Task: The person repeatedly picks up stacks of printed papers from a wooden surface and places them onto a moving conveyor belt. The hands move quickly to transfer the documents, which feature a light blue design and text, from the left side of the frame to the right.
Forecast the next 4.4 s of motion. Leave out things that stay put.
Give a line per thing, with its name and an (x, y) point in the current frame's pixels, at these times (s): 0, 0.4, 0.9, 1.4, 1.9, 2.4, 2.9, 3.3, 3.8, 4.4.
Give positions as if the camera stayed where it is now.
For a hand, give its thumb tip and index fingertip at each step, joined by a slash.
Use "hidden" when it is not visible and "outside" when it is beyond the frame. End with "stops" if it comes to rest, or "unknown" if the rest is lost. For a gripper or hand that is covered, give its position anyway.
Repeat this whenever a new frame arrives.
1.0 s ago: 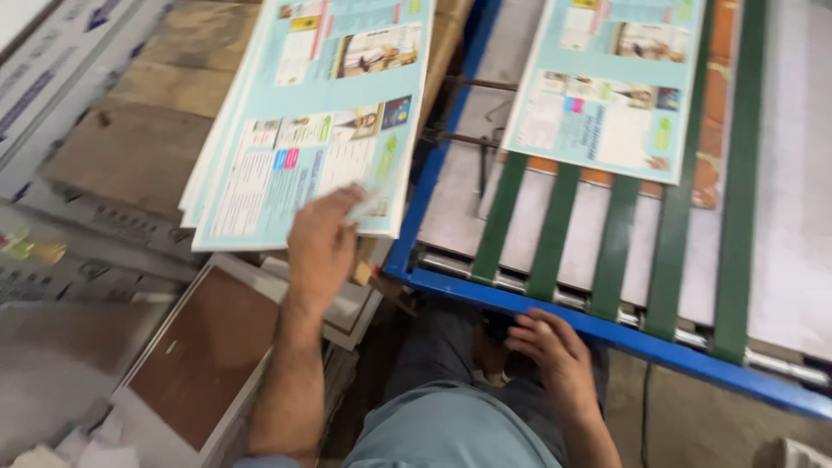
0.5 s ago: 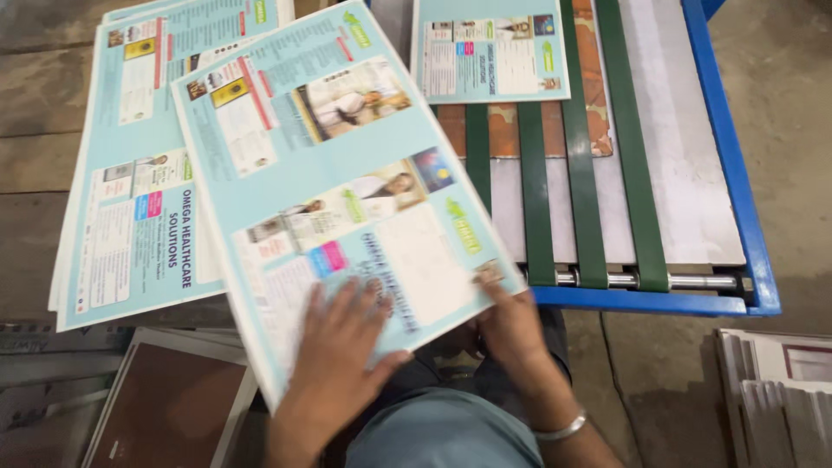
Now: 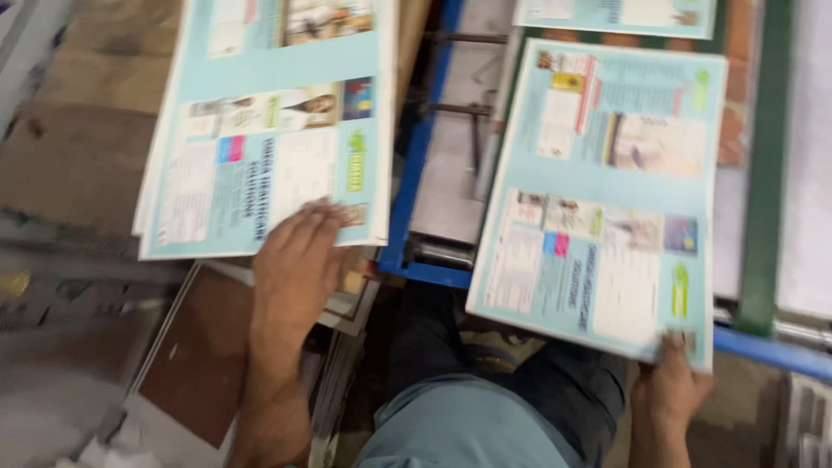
light blue printed sheet: (605, 186) (568, 148) outside outside outside outside outside outside outside hidden
light blue printed sheet: (279, 75) (279, 75) (279, 75) (300, 105) (566, 139) (579, 209) (581, 164) (561, 110) stops
light blue printed sheet: hidden hidden hidden (244, 82) (244, 82) (244, 82) (244, 82) (244, 82) (229, 90) (460, 132)
left hand: (334, 250)/(336, 216) (340, 258)/(339, 223) (345, 272)/(335, 229) (422, 278)/(424, 247) (355, 260)/(348, 217) (354, 254)/(346, 214) (359, 251)/(348, 216) (349, 265)/(339, 218) (302, 233)/(301, 197) (413, 286)/(393, 230)
right hand: (667, 336)/(675, 322) (663, 265)/(676, 255) (617, 259)/(604, 253) (495, 297)/(477, 273) (660, 264)/(672, 251) (651, 348)/(661, 334) (658, 276)/(670, 263) (629, 282)/(619, 274) (583, 289)/(570, 276) (604, 264)/(606, 248)

